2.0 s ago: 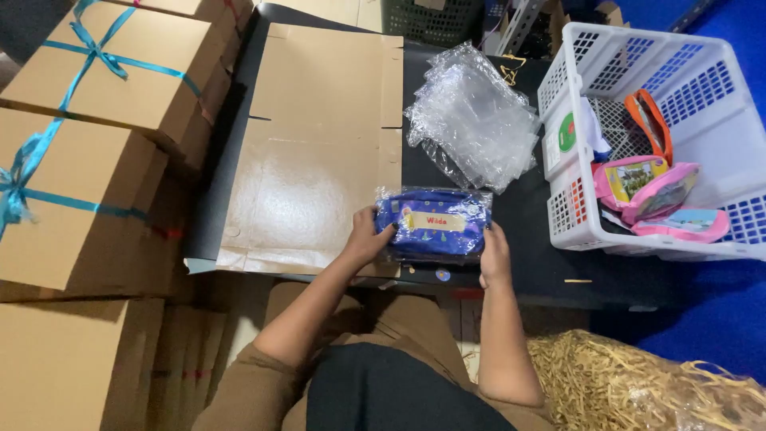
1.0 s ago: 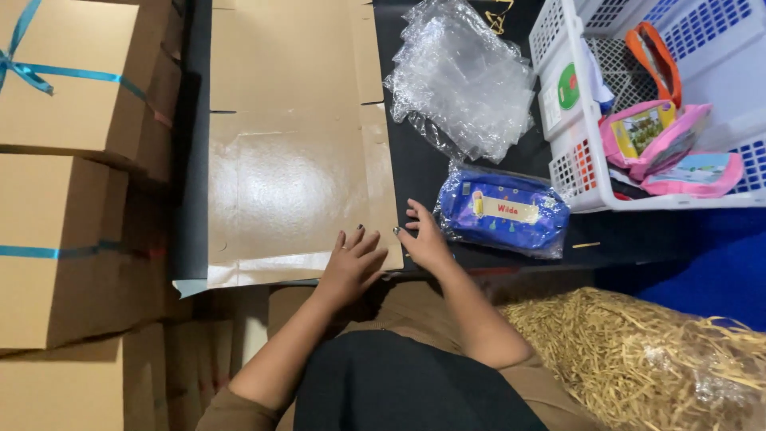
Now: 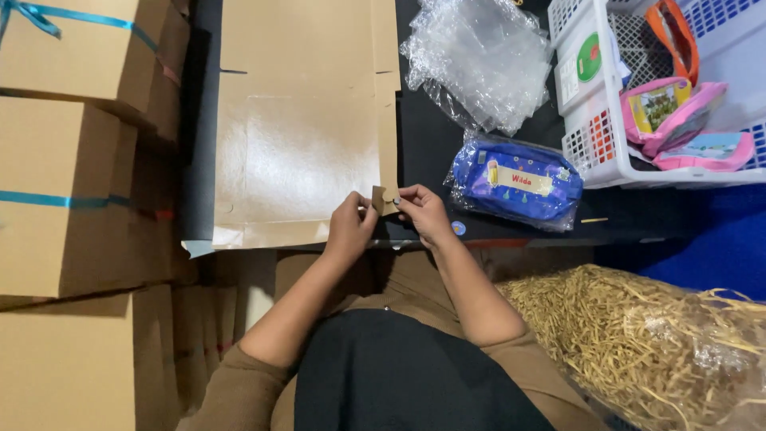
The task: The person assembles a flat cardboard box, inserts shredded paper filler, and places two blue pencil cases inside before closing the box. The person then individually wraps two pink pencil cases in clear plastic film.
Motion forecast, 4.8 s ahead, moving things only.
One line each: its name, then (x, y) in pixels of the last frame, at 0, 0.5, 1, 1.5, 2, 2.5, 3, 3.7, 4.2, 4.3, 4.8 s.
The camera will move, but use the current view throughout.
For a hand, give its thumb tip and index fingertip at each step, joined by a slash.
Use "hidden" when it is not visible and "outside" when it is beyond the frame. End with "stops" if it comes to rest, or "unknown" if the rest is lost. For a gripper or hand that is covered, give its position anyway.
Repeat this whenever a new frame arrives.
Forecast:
brown folding cardboard box: (308, 84) (310, 90) (311, 90) (323, 93) (328, 92) (328, 92) (332, 91) stops
left hand: (373, 210)/(370, 209) (384, 208)/(381, 202) (384, 209)/(385, 195) (386, 235)/(389, 203) (271, 243)/(266, 222) (297, 223)/(259, 204) (277, 220)/(263, 204) (291, 225)/(281, 212) (293, 222)/(288, 214) stops
right hand: (395, 201)/(398, 193) (391, 204)/(399, 195) (386, 208)/(389, 203) (417, 200)/(419, 203) (342, 240)/(337, 229) (300, 239)/(288, 225) (303, 235)/(296, 226) (311, 237)/(301, 210) (303, 233)/(298, 213) (303, 228)/(297, 213) (305, 219)/(304, 212)

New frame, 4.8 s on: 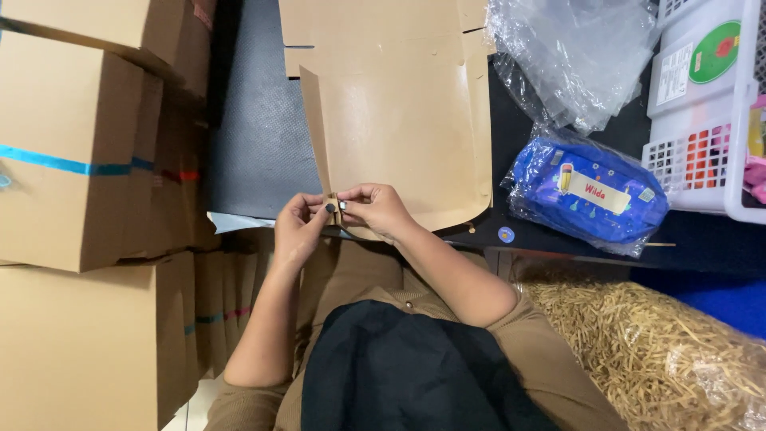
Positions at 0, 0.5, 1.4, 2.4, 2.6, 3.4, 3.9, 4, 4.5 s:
brown folding cardboard box: (390, 62) (382, 59) (435, 111) (375, 64) (380, 60) (366, 51) (372, 66) (374, 66) (378, 66)
left hand: (330, 206)/(324, 200) (297, 202)/(292, 203) (364, 222)/(362, 187) (423, 144)/(421, 157) (466, 187)/(459, 162) (411, 202)/(408, 204) (422, 211)/(420, 209) (422, 210)/(420, 209) (427, 207)/(426, 205)
right hand: (340, 205)/(338, 196) (363, 229)/(360, 224) (529, 224)/(552, 196) (414, 215)/(438, 155) (445, 191)/(455, 158) (430, 189)/(437, 178) (421, 203)/(431, 199) (428, 203)/(438, 198) (431, 201)/(440, 197)

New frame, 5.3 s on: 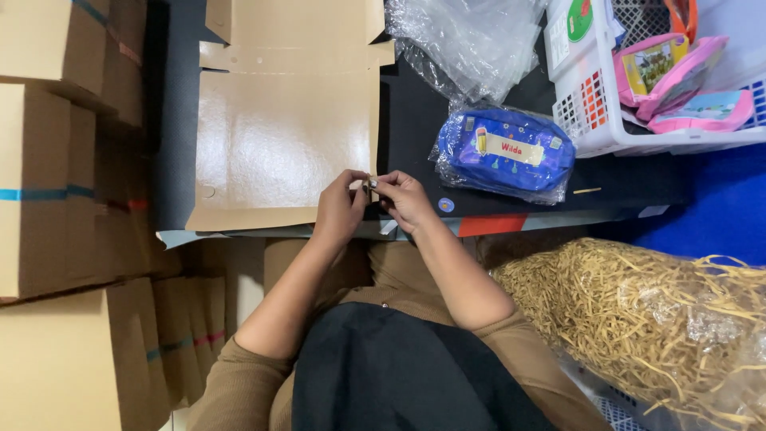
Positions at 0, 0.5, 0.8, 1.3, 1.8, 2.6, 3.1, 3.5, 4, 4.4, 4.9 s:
brown folding cardboard box: (294, 63) (293, 64) (311, 63) (319, 47) (321, 43) (323, 44) (323, 42) (321, 45) (318, 47) stops
left hand: (362, 191)/(367, 178) (360, 198)/(369, 167) (278, 232)/(291, 211) (281, 202)/(277, 188) (297, 191)/(267, 174) (294, 187)/(286, 178) (301, 187)/(289, 183) (301, 189)/(287, 186) (297, 192)/(283, 190) stops
right hand: (370, 186)/(377, 180) (363, 188)/(374, 179) (402, 168)/(415, 163) (364, 170)/(373, 158) (303, 204)/(298, 200) (308, 199)/(303, 172) (316, 187)/(309, 177) (306, 187)/(300, 181) (299, 190)/(299, 182) stops

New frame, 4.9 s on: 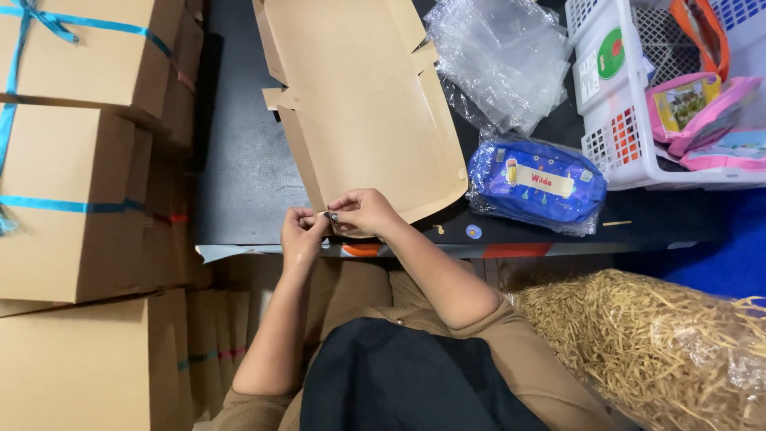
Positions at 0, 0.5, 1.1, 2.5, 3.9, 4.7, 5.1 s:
brown folding cardboard box: (354, 84) (356, 83) (331, 113) (334, 113) (329, 113) (341, 94) (383, 136)
left hand: (327, 216)/(315, 214) (338, 222)/(322, 214) (257, 246)/(245, 246) (403, 133)/(405, 118) (396, 151)/(399, 134) (326, 213)/(324, 192) (441, 252)/(431, 194)
right hand: (331, 216)/(332, 206) (338, 212)/(334, 207) (408, 173)/(408, 159) (405, 133)/(408, 122) (399, 139)/(411, 129) (420, 254)/(408, 180) (442, 198)/(453, 184)

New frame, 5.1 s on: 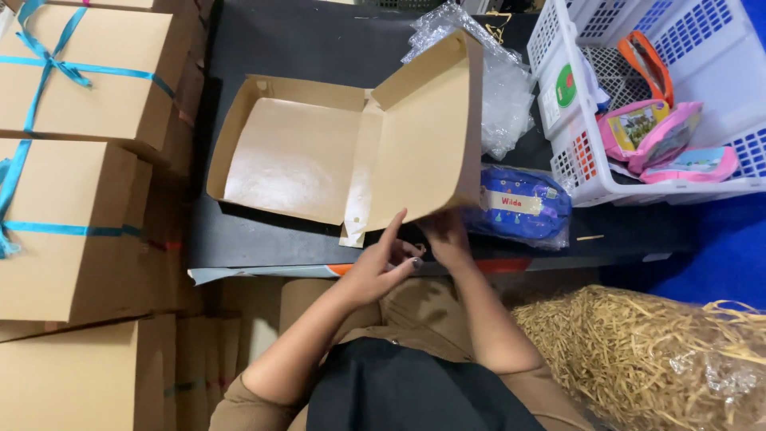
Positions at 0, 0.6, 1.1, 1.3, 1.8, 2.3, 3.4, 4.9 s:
brown folding cardboard box: (363, 162) (354, 145) (337, 158) (335, 157) (335, 158) (332, 154) (335, 163) (336, 162)
left hand: (415, 264)/(405, 211) (270, 225)/(280, 224) (403, 247)/(398, 227) (422, 253)/(413, 222) (393, 188)/(391, 171) (402, 181)/(396, 144) (406, 182)/(403, 174) (399, 185)/(408, 172)
right hand: (419, 217)/(429, 203) (409, 185)/(432, 162) (403, 171)/(409, 157) (394, 174)/(411, 155) (398, 147)/(405, 133) (397, 168)/(398, 159) (405, 167)/(412, 151) (406, 172)/(409, 168)

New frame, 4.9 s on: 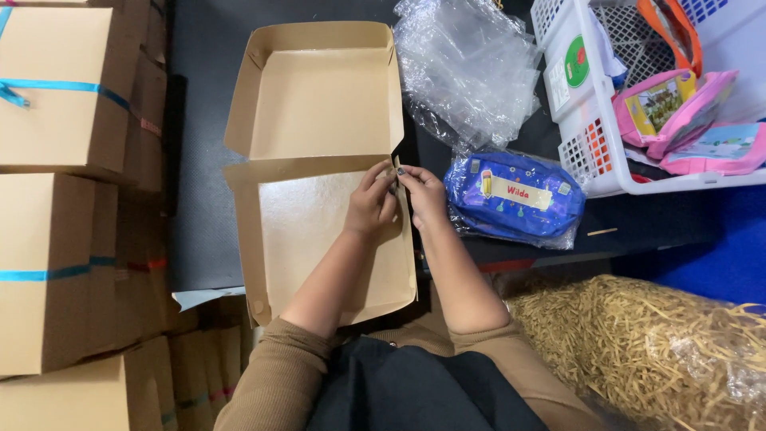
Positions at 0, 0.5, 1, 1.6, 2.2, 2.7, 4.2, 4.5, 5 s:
brown folding cardboard box: (318, 169) (317, 168) (327, 162) (339, 158) (337, 172) (339, 170) (340, 167) (346, 160) (367, 180)
left hand: (389, 192)/(398, 177) (389, 201)/(385, 162) (266, 189)/(249, 183) (264, 201)/(258, 184) (271, 200)/(266, 189) (275, 204)/(268, 196) (287, 200)/(274, 187) (279, 189)/(278, 177) (371, 168)/(373, 148)
right hand: (397, 172)/(400, 167) (394, 180)/(399, 170) (335, 193)/(328, 171) (270, 165)/(267, 164) (285, 211)/(285, 205) (282, 213)/(282, 210) (292, 194)/(289, 191) (293, 212)/(295, 184) (709, 343)/(737, 310)

